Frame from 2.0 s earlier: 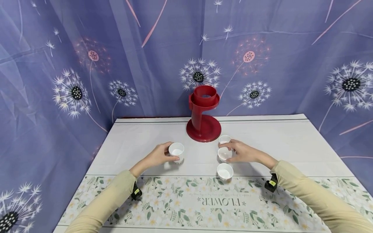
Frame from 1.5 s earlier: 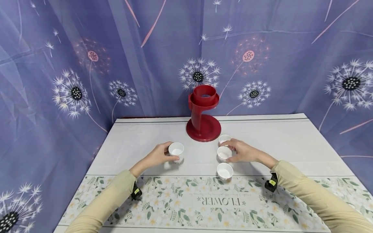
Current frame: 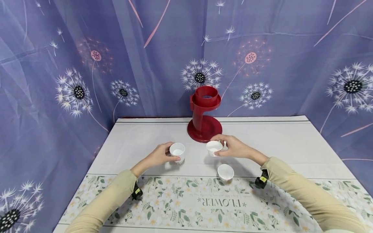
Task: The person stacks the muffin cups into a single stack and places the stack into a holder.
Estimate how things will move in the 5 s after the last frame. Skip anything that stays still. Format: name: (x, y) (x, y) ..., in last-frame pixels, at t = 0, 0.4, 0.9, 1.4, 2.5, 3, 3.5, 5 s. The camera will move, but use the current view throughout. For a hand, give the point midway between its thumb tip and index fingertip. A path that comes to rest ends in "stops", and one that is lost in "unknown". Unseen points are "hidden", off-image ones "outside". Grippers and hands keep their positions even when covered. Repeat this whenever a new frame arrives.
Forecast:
white paper muffin cup: (214, 148) (209, 148) (203, 146) (198, 145) (192, 142) (186, 141) (179, 144) (177, 150)
right hand: (215, 148) (210, 148) (203, 146) (199, 145) (193, 142) (187, 142) (180, 144) (179, 149)

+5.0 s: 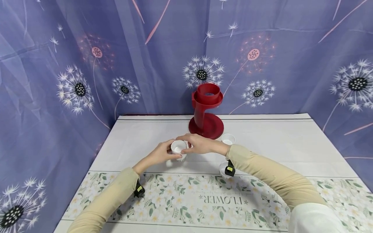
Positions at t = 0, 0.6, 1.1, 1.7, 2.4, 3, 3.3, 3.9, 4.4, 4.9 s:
right hand: (180, 147) (185, 143) (192, 145) (198, 146) (202, 151) (208, 154) (211, 156) (218, 162) (224, 165) (226, 169)

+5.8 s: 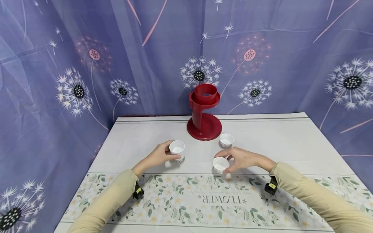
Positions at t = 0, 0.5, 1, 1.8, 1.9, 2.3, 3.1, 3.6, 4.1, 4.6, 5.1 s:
white paper muffin cup: (221, 165) (219, 163) (214, 159) (210, 158) (209, 157) (207, 157) (204, 152) (200, 149) (197, 148) (195, 147) (191, 144)
right hand: (221, 166) (218, 163) (213, 160) (209, 159) (209, 158) (206, 157) (204, 153) (199, 149) (197, 148) (195, 147) (191, 143)

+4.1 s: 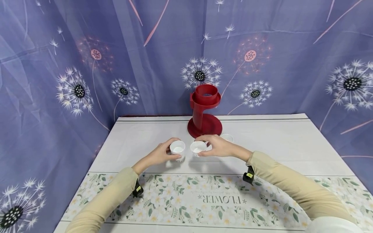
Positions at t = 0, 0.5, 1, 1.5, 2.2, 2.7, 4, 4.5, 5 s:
white paper muffin cup: (198, 148) (196, 147) (192, 144) (188, 141) (179, 140) (177, 144) (177, 148) stops
right hand: (198, 149) (195, 147) (192, 143) (188, 141) (179, 140) (177, 143) (178, 146) (179, 146) (185, 141)

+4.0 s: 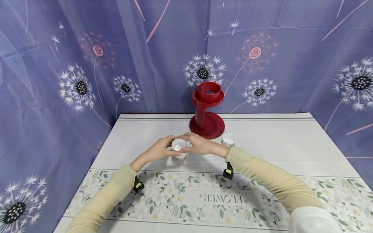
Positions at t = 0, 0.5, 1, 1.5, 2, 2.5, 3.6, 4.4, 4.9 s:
right hand: (180, 145) (181, 145) (187, 140) (195, 139) (201, 137) (211, 133) (225, 135) (230, 138) (226, 137)

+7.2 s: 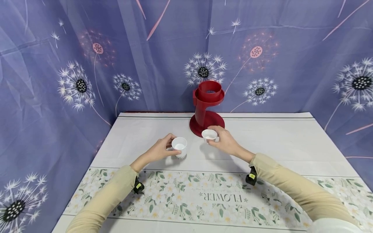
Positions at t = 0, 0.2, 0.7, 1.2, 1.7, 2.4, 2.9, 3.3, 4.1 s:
white paper muffin cup: (209, 136) (206, 136) (200, 134) (192, 132) (185, 135) (179, 141) (178, 142) stops
right hand: (209, 134) (207, 134) (199, 132) (192, 131) (186, 135) (179, 139) (177, 141) (178, 143) (182, 144)

